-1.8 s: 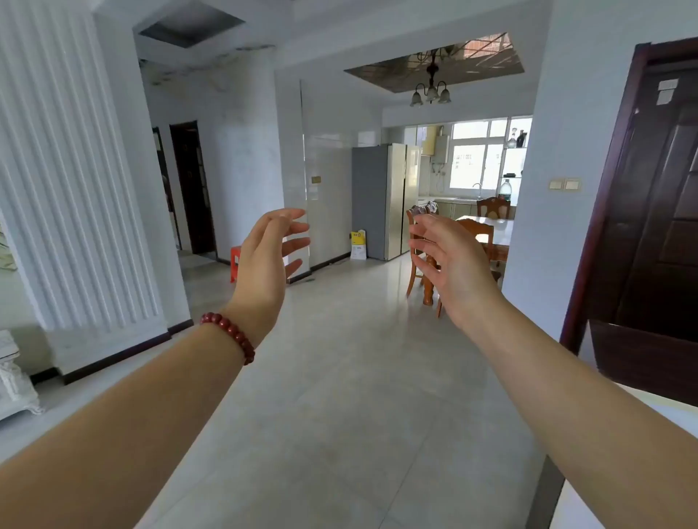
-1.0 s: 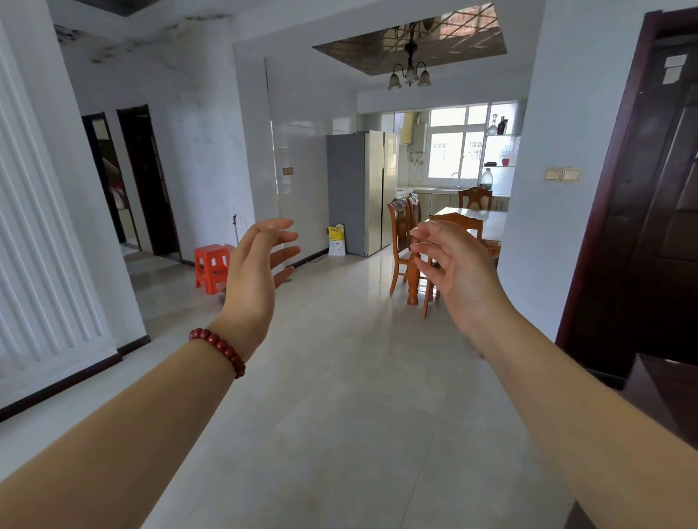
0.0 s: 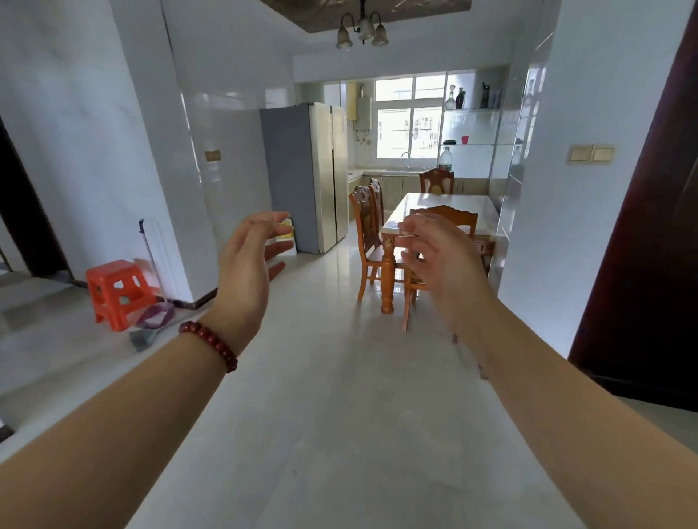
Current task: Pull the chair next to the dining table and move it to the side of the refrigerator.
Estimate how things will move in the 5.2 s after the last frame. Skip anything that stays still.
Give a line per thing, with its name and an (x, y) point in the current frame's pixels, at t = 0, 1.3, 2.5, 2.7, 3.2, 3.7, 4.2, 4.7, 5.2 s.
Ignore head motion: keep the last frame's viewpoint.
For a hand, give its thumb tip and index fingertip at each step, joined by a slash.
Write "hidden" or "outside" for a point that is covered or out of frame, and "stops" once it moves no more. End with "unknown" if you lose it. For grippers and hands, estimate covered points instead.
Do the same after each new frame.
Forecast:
carved wooden dining chair: (445, 253) (445, 253) (445, 253) (445, 253) (439, 250) (438, 251) (436, 251) (426, 255) (419, 257)
left hand: (275, 217)/(293, 217) (390, 165)/(395, 164) (434, 183)/(437, 182) (435, 189)/(438, 189) (436, 216)/(439, 211) (432, 216)/(436, 214) (429, 216)/(433, 215) (414, 217)/(419, 218) (406, 219)/(410, 218)
right hand: (407, 219)/(403, 220) (421, 169)/(418, 168) (453, 183)/(452, 182) (452, 190)/(451, 189) (444, 215)/(445, 212) (446, 216)/(444, 213) (443, 216)/(442, 213) (428, 218)/(428, 216) (422, 221)/(422, 217)

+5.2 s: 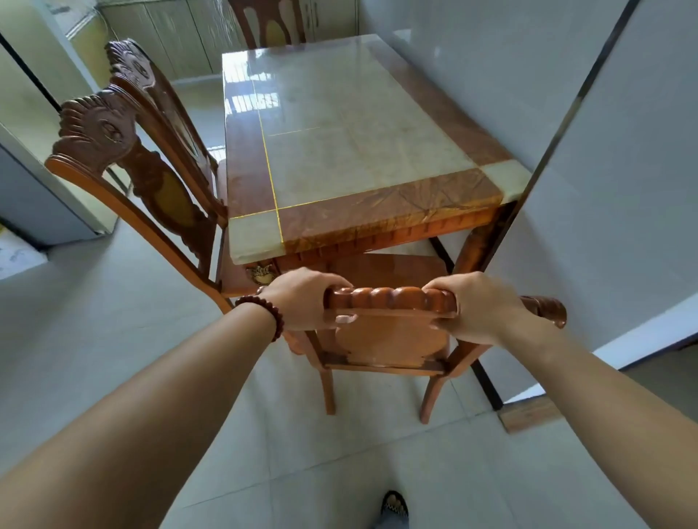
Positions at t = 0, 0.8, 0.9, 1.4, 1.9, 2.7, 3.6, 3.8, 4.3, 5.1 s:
carved wooden dining chair: (386, 336) (368, 364) (362, 382) (299, 485) outside outside outside outside outside outside
left hand: (348, 315)/(357, 292) (267, 339)/(287, 343) (248, 360)/(265, 362) outside outside outside outside outside outside outside
right hand: (427, 320)/(418, 294) (386, 383)/(377, 377) (363, 414)/(353, 413) outside outside outside outside outside outside outside

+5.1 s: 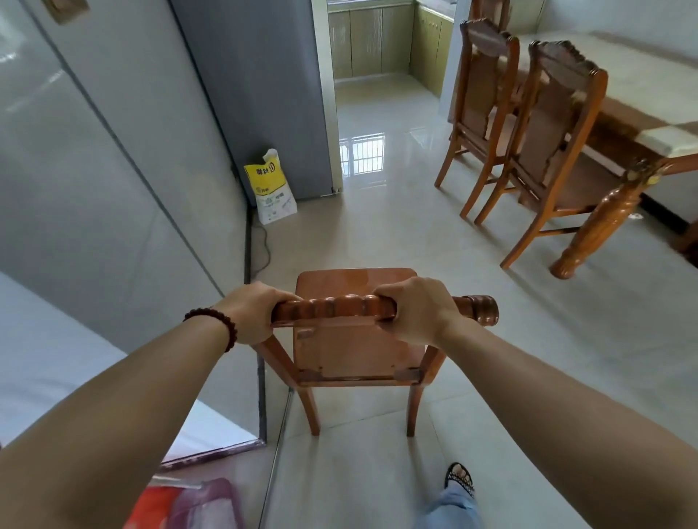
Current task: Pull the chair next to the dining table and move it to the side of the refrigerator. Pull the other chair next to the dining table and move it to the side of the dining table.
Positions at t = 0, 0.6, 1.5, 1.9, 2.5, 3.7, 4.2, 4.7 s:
carved wooden dining chair: (356, 342) (355, 341) (358, 295) stops
left hand: (281, 316)/(305, 307) (293, 323)/(309, 303) (393, 213)/(397, 211) (557, 129)/(548, 130) (598, 64)/(592, 65) (568, 30)/(573, 16) (563, 30)/(581, 24) (553, 61)/(565, 56)
right hand: (374, 315)/(378, 314) (375, 317)/(374, 307) (490, 236)/(489, 228) (648, 143)/(641, 144) (674, 64)/(667, 67) (601, 25)/(604, 24) (584, 30)/(591, 31) (567, 71)/(585, 66)

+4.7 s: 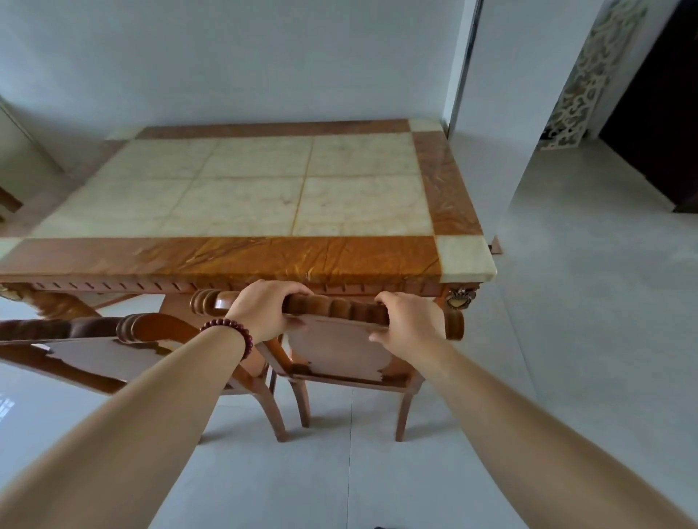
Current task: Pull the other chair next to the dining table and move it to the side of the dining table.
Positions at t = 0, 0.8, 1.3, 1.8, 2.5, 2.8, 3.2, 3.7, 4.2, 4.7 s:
carved wooden dining chair: (340, 347) (343, 384) (329, 525) outside outside outside outside outside outside outside
left hand: (309, 322)/(316, 297) (288, 383)/(298, 381) outside outside unknown
right hand: (363, 326)/(372, 293) (384, 379)/(379, 368) outside outside unknown

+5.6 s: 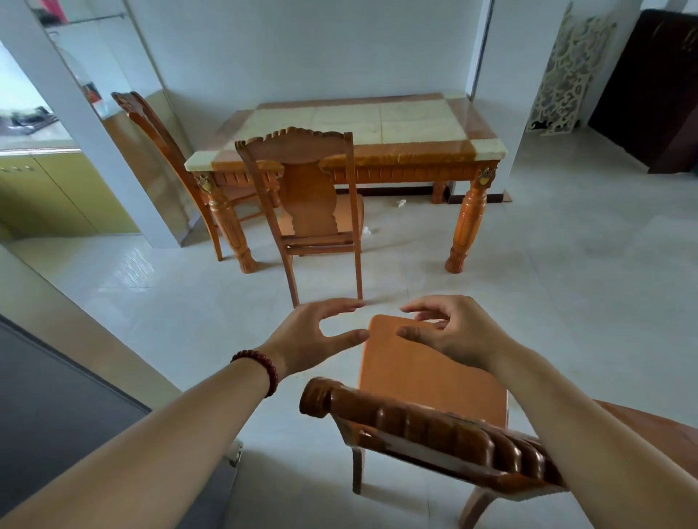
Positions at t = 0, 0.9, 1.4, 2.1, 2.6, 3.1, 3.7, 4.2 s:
carved wooden dining chair: (312, 207) (312, 207) (312, 207) (312, 207) (308, 205) (311, 208) (321, 208) (354, 211)
left hand: (369, 330)/(365, 301) (210, 148)/(222, 147) (248, 109)/(253, 104) (278, 136)/(285, 124) (279, 146)/(282, 136) (269, 151)/(275, 146) (282, 149)/(288, 148) (338, 154)/(340, 152)
right hand: (397, 327)/(394, 306) (237, 146)/(251, 148) (262, 103)/(273, 106) (275, 127)/(288, 121) (294, 144)/(290, 133) (306, 144)/(301, 138) (323, 141)/(316, 137) (378, 140)/(368, 138)

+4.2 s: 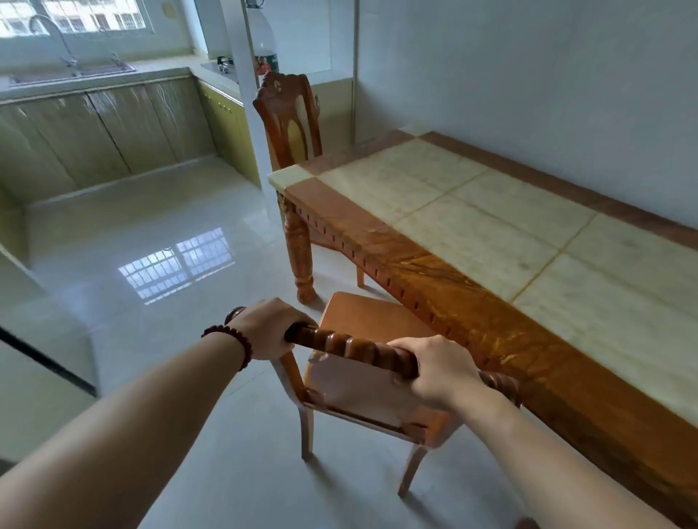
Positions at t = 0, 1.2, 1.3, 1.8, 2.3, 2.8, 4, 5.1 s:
carved wooden dining chair: (365, 382) outside outside outside hidden hidden hidden hidden
right hand: (390, 370)/(380, 347) outside unknown

